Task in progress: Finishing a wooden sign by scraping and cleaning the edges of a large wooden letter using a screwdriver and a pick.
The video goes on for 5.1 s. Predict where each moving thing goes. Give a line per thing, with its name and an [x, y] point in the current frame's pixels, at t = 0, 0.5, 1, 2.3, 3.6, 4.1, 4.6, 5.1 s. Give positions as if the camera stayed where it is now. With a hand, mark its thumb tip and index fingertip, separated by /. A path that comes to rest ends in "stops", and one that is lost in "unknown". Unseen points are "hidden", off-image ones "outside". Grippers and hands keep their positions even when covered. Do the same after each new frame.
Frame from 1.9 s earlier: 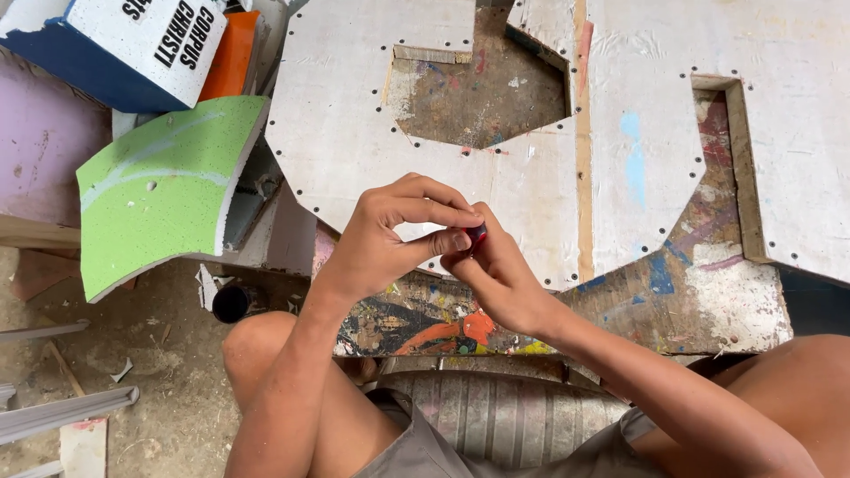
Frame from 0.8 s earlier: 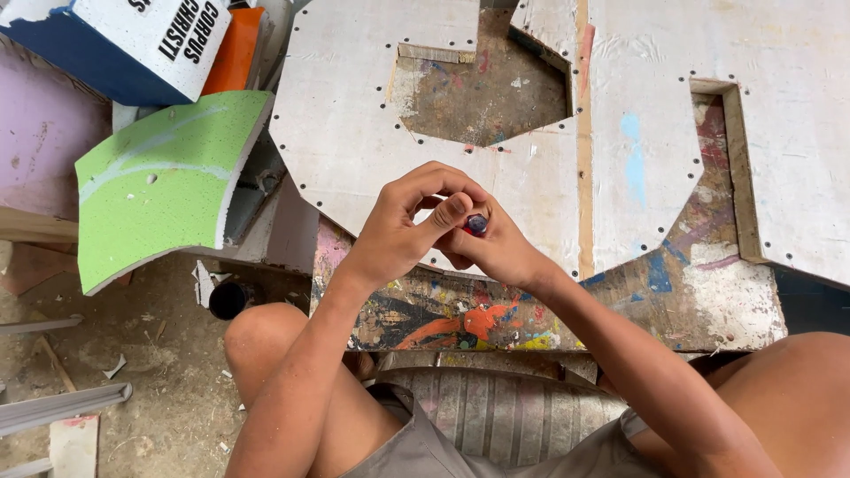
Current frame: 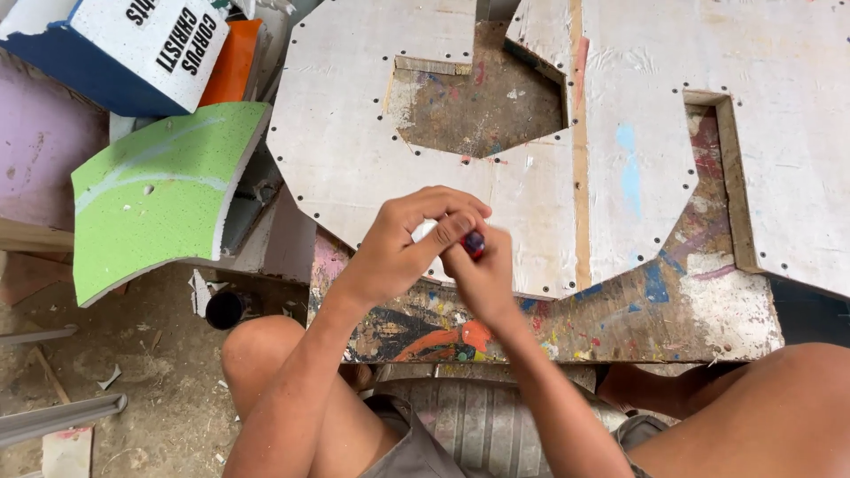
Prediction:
red-handled screwdriver: [471, 244] [485, 240] [461, 243] [473, 248] [465, 236] [460, 241] [457, 239] [460, 229]
left hand: [474, 216]/[491, 228] [484, 234]/[514, 218] [466, 235]/[494, 224] [518, 250]/[524, 229] [494, 250]/[452, 233] [483, 250]/[460, 228] [486, 250]/[455, 229] [473, 234]/[460, 221]
right hand: [439, 237]/[443, 265] [464, 245]/[461, 241] [440, 258]/[438, 251] [492, 247]/[453, 259] [477, 253]/[464, 232] [506, 256]/[473, 226] [498, 255]/[469, 234] [492, 255]/[471, 229]

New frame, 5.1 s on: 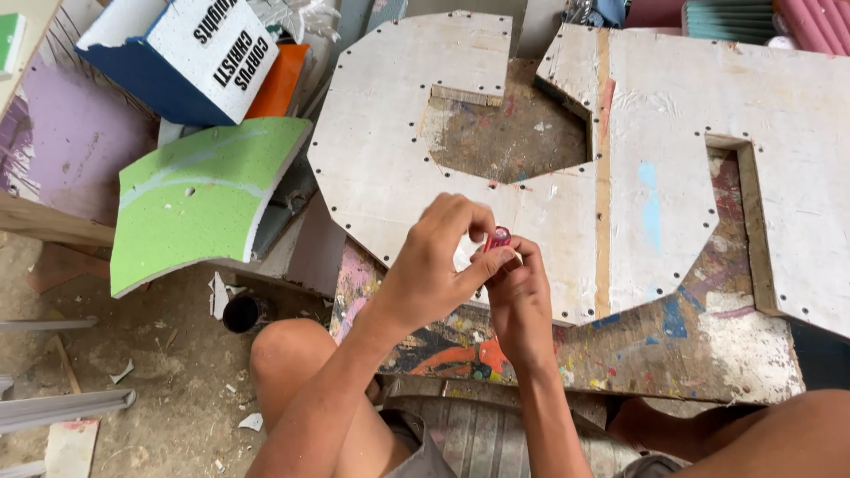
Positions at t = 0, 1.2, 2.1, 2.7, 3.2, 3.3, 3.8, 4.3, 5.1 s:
red-handled screwdriver: [493, 244] [502, 259] [489, 279] [575, 238] [617, 268] [621, 271] [616, 290] [621, 301] [609, 308]
left hand: [508, 248]/[496, 236] [512, 259]/[512, 235] [539, 287]/[520, 252] [458, 294]/[476, 286] [479, 295]/[470, 294] [484, 293]/[471, 294] [473, 264]/[436, 282] [300, 290]/[272, 335] [285, 331]/[269, 355]
right hand: [521, 271]/[500, 247] [521, 253]/[482, 266] [504, 272]/[480, 272] [601, 229]/[555, 222] [611, 268]/[600, 265] [620, 270]/[606, 266] [606, 295]/[594, 280] [643, 295]/[656, 286] [611, 295]/[633, 299]

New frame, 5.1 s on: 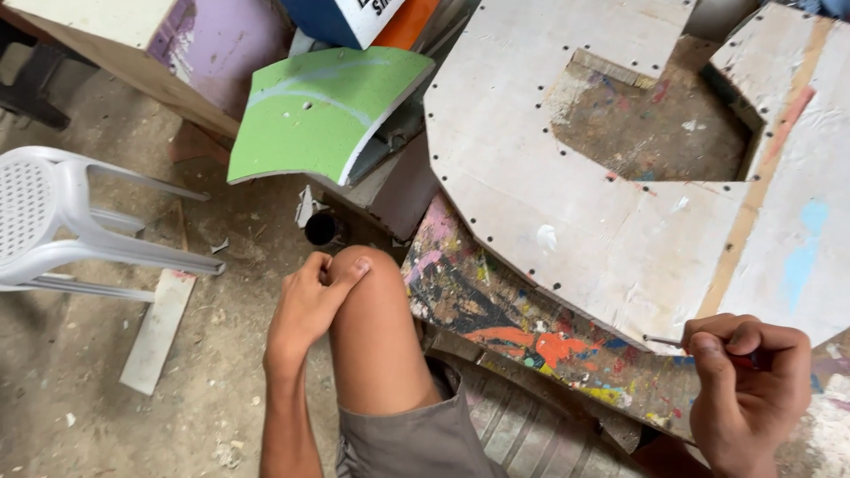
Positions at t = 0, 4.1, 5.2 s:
left hand: [362, 262]/[341, 278] [657, 337]/[682, 335] [635, 328]/[673, 330]
right hand: [712, 337]/[740, 350] [727, 352]/[747, 353] [775, 332]/[739, 343]

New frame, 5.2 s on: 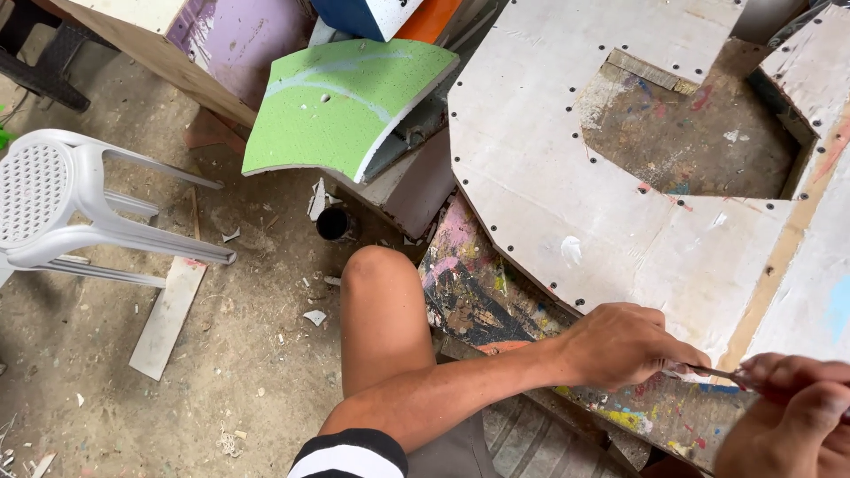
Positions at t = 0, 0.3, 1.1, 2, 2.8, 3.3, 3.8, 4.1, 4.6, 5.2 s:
red-handled screwdriver: [760, 385] [736, 378] [756, 376] [783, 375] [776, 386] [766, 387] [757, 387] [762, 395] [774, 384] [780, 393]
left hand: [665, 356]/[708, 363] [684, 374]/[704, 369] [684, 373]/[704, 363] [697, 382]/[698, 366] [697, 375]/[706, 365] [668, 351]/[706, 367] [662, 346]/[690, 368] [657, 345]/[693, 370] [764, 406]/[823, 363] [785, 403]/[758, 379]
right hand: [833, 380]/[789, 388] [778, 367]/[789, 425] [841, 354]/[812, 405] [829, 361]/[845, 440] [846, 382]/outside [797, 400]/[824, 411] [795, 394]/[820, 405] [797, 379]/[827, 447] [799, 398]/[832, 421] [748, 406]/[820, 399]

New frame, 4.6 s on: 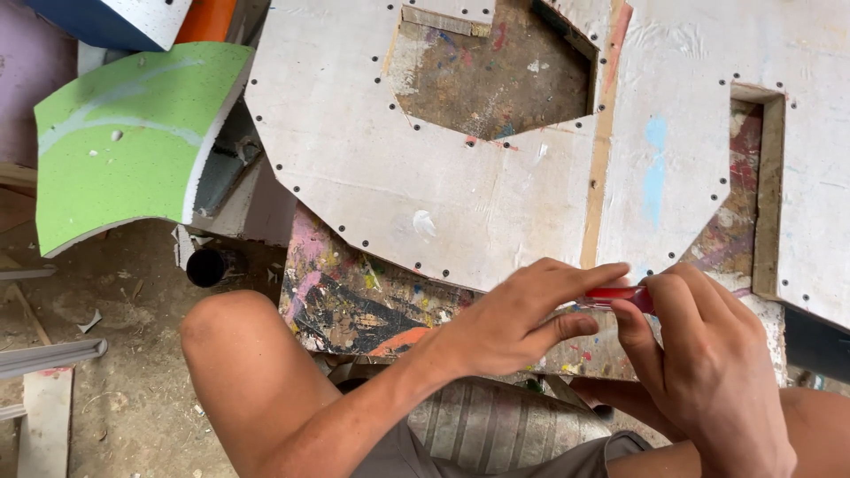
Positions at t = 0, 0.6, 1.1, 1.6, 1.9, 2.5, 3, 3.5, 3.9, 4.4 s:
red-handled screwdriver: [600, 300] [607, 307] [597, 300] [598, 292] [587, 285] [587, 303] [595, 304] stops
left hand: [596, 324]/[628, 268] [611, 315]/[587, 301] [605, 313]/[602, 292] [601, 316]/[633, 268] [594, 296]/[575, 283] [604, 317]/[601, 305] [612, 331]/[622, 292] [603, 303]/[572, 292] [605, 321]/[625, 299] [606, 313]/[631, 278]
right hand: [619, 306]/[650, 315] [589, 327]/[637, 298] [584, 366]/[599, 298] [605, 320]/[623, 301] [621, 321]/[584, 287] [607, 359]/[602, 281] [599, 345]/[625, 322] [593, 306]/[615, 286] [610, 375]/[601, 300] [605, 380]/[605, 276]

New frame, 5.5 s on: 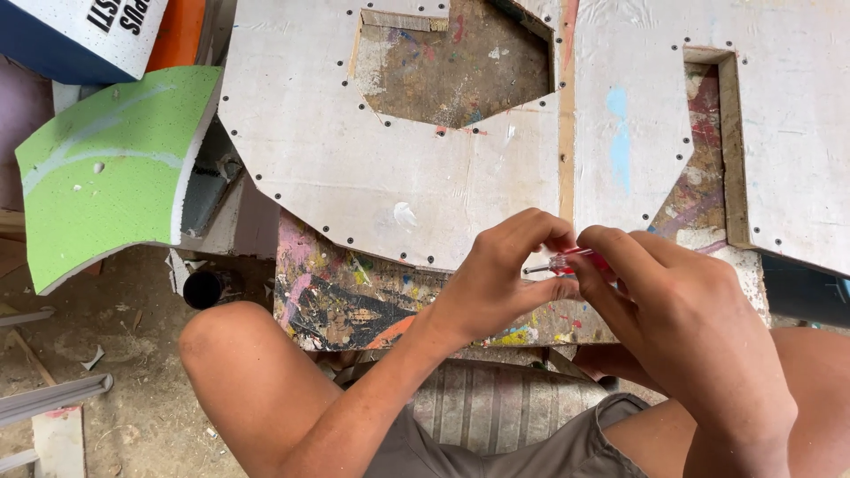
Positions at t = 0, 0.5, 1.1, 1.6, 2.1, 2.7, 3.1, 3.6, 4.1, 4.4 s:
red-handled screwdriver: [567, 263] [562, 265] [566, 260] [573, 261] [573, 254] [708, 233] [618, 243] [548, 258] [522, 249] [514, 241]
large white wooden letter sign: [567, 101] [567, 101] [567, 101] [567, 101] [567, 101] [581, 99] [539, 99] [528, 101] stops
left hand: [585, 288]/[569, 255] [579, 278]/[553, 264] [580, 284]/[591, 235] [542, 261]/[554, 225] [413, 261]/[420, 275] [431, 259]/[422, 270] [361, 240]/[359, 249] [358, 237]/[358, 247] [418, 235]/[409, 227] [456, 246]/[454, 248]
right hand: [581, 319]/[597, 267] [569, 307]/[592, 264] [586, 328]/[582, 253] [581, 300]/[593, 253] [569, 263]/[590, 230] [763, 221]/[786, 196] [668, 242]/[680, 216] [575, 272]/[580, 238] [534, 254]/[524, 229] [529, 244]/[512, 229]

